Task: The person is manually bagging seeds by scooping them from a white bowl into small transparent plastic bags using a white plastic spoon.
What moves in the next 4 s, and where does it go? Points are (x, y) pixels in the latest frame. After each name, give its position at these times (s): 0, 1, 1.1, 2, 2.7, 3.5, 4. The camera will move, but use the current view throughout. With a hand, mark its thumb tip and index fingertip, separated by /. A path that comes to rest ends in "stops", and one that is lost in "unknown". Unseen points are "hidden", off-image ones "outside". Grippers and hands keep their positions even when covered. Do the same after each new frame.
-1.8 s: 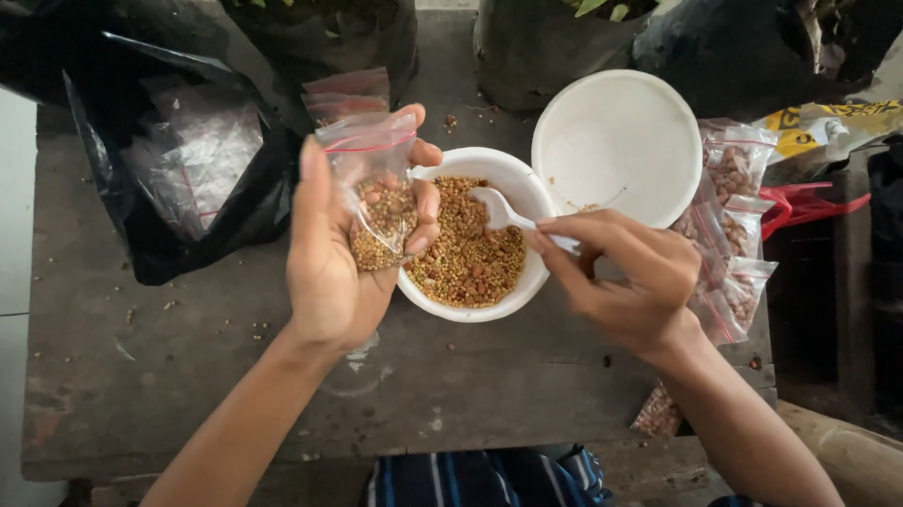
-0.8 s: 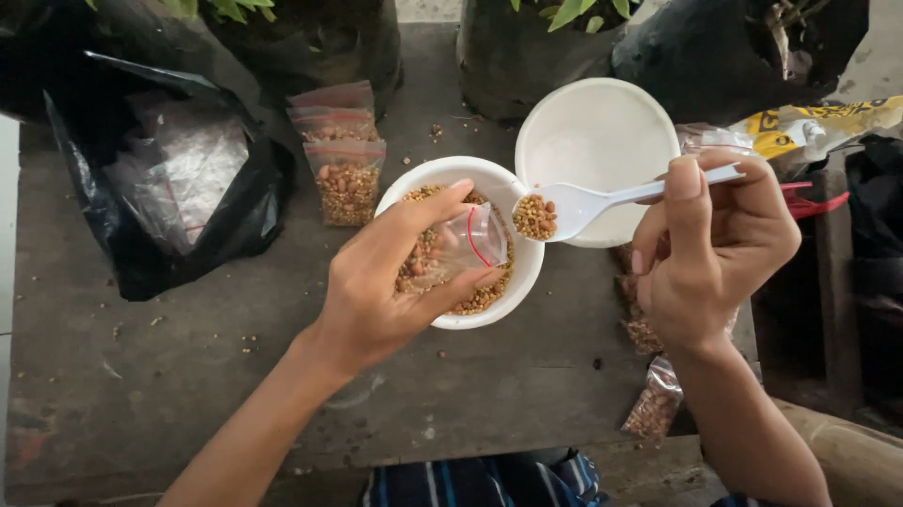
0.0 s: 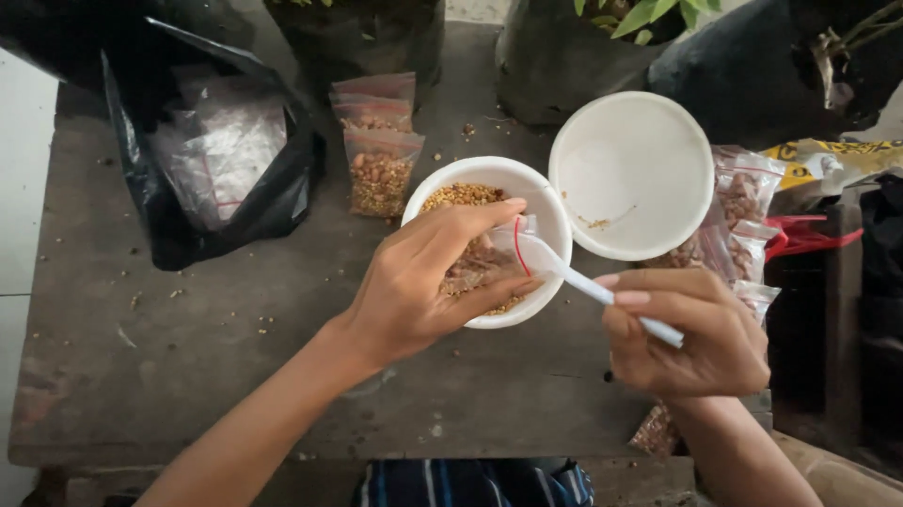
white plastic spoon: (586, 284) (603, 241) (600, 241) (539, 243) (652, 205) (591, 265) (645, 241)
small clear zip bag of mixed seeds: (487, 256) (420, 186) (422, 185) (421, 197) (488, 250) (481, 253) (480, 237)
left hand: (529, 282)/(514, 214) (450, 204)/(455, 117) (460, 209)/(455, 117) (395, 165)/(461, 129) (522, 271)/(513, 209) (524, 267)/(513, 210) (518, 262)/(500, 201)
right hand: (621, 293)/(633, 296) (657, 241)/(668, 239) (653, 241)/(664, 242) (559, 236)/(579, 226) (730, 185)/(718, 210) (635, 269)/(636, 272) (718, 243)/(715, 240)

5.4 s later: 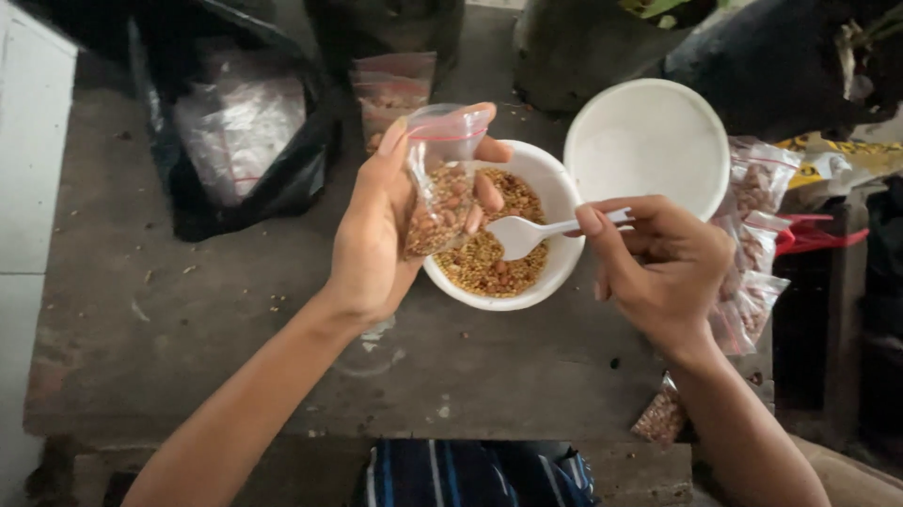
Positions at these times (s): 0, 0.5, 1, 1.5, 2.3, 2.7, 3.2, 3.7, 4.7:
white plastic spoon: (553, 228) (658, 193) (648, 208) (619, 240) (596, 235) (567, 235) (627, 208) (684, 201) (683, 232)
small clear zip bag of mixed seeds: (443, 183) (490, 210) (507, 232) (500, 234) (430, 175) (454, 186) (473, 197) (507, 238) (498, 227)
left hand: (399, 136)/(486, 108) (518, 227)/(513, 160) (544, 256)/(532, 185) (542, 257)/(527, 183) (396, 135)/(463, 112) (434, 165)/(481, 124) (500, 208)/(504, 138) (541, 264)/(532, 190) (533, 251)/(523, 184)
right hand: (582, 212)/(588, 214) (725, 160)/(707, 194) (718, 182)/(703, 217) (678, 243)/(677, 243) (589, 229)/(596, 223) (588, 210)/(591, 214) (688, 169)/(663, 190) (768, 168)/(737, 198) (800, 212)/(743, 236)

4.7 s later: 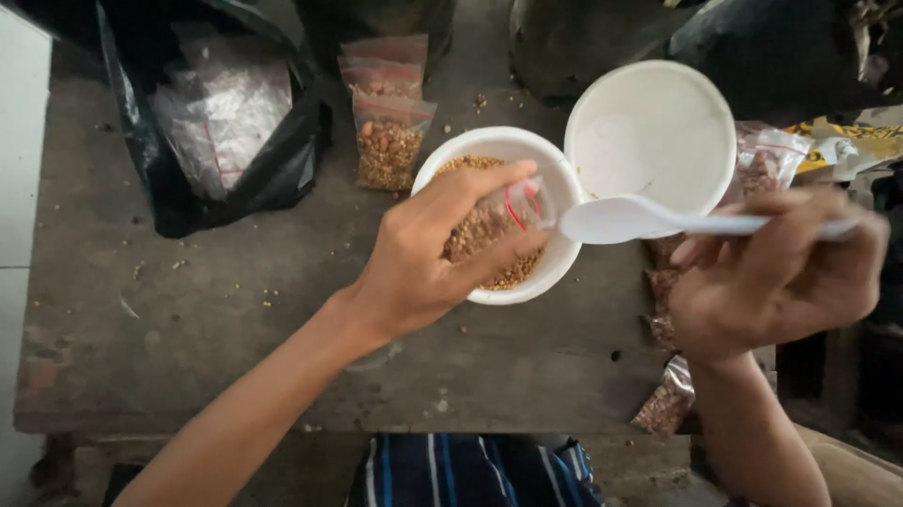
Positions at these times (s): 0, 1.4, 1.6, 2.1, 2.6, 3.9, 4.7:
white plastic spoon: (691, 223) (602, 211) (637, 198) (671, 193) (651, 209) (555, 219) hidden
small clear zip bag of mixed seeds: (498, 218) (465, 187) (480, 201) (498, 233) (509, 243) (438, 175) (551, 261)
left hand: (534, 243)/(525, 173) (455, 169)/(498, 134) (489, 207)/(514, 156) (537, 256)/(531, 188) (549, 267)/(545, 200) (484, 206)/(477, 88) (542, 247)/(647, 172)
right hand: (817, 201)/(755, 227) (656, 161)/(646, 190) (709, 154)/(679, 175) (771, 149)/(728, 172) (749, 165)/(712, 197) (574, 229)/(585, 223) (495, 335)/(498, 302)

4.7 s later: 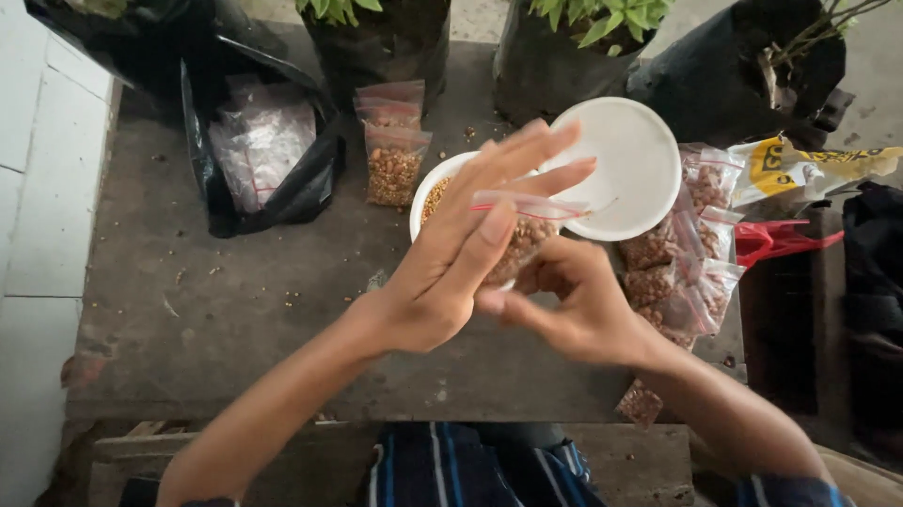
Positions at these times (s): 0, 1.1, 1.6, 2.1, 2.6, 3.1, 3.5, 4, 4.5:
small clear zip bag of mixed seeds: (522, 235) (489, 227) (471, 216) (473, 220) (389, 143) (387, 174) (402, 185) (393, 181) (393, 181)
left hand: (506, 209)/(582, 163) (494, 261)/(507, 212) (480, 232)/(487, 194) (486, 234)/(493, 197) (376, 144)/(348, 75) (281, 108)/(310, 86) (312, 117)/(326, 90) (412, 162)/(417, 130) (532, 258)/(538, 241)
right hand: (485, 304)/(487, 280) (511, 306)/(501, 283) (594, 210)/(592, 195) (579, 236)/(576, 227) (398, 127)/(408, 118) (387, 153)/(397, 155) (398, 169)/(399, 161) (456, 174)/(456, 161) (667, 279)/(666, 268)

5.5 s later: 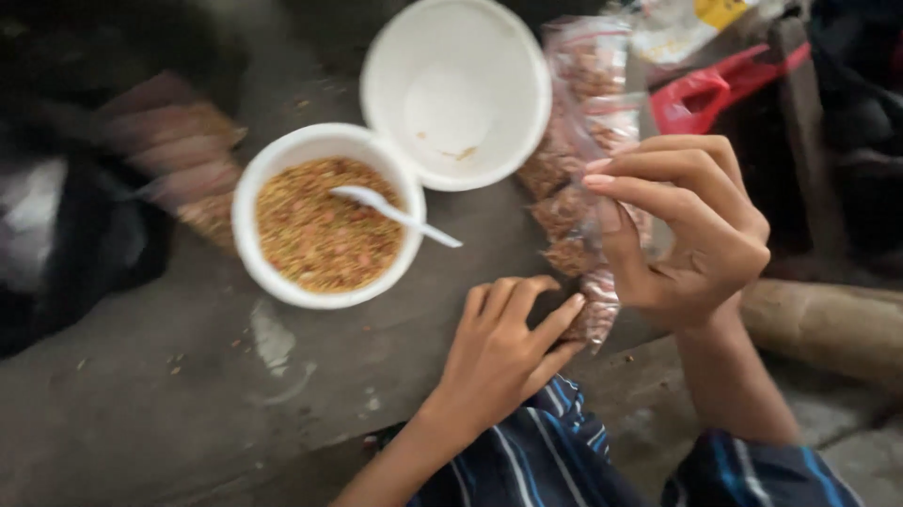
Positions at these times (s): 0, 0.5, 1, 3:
small clear zip bag of brown seeds: (593, 310) (608, 287) (608, 287) hidden
left hand: (576, 342)/(577, 301) outside outside outside/(133, 506)
right hand: (602, 185)/(596, 185) (207, 243)/(174, 233) outside (141, 197)/(145, 175)

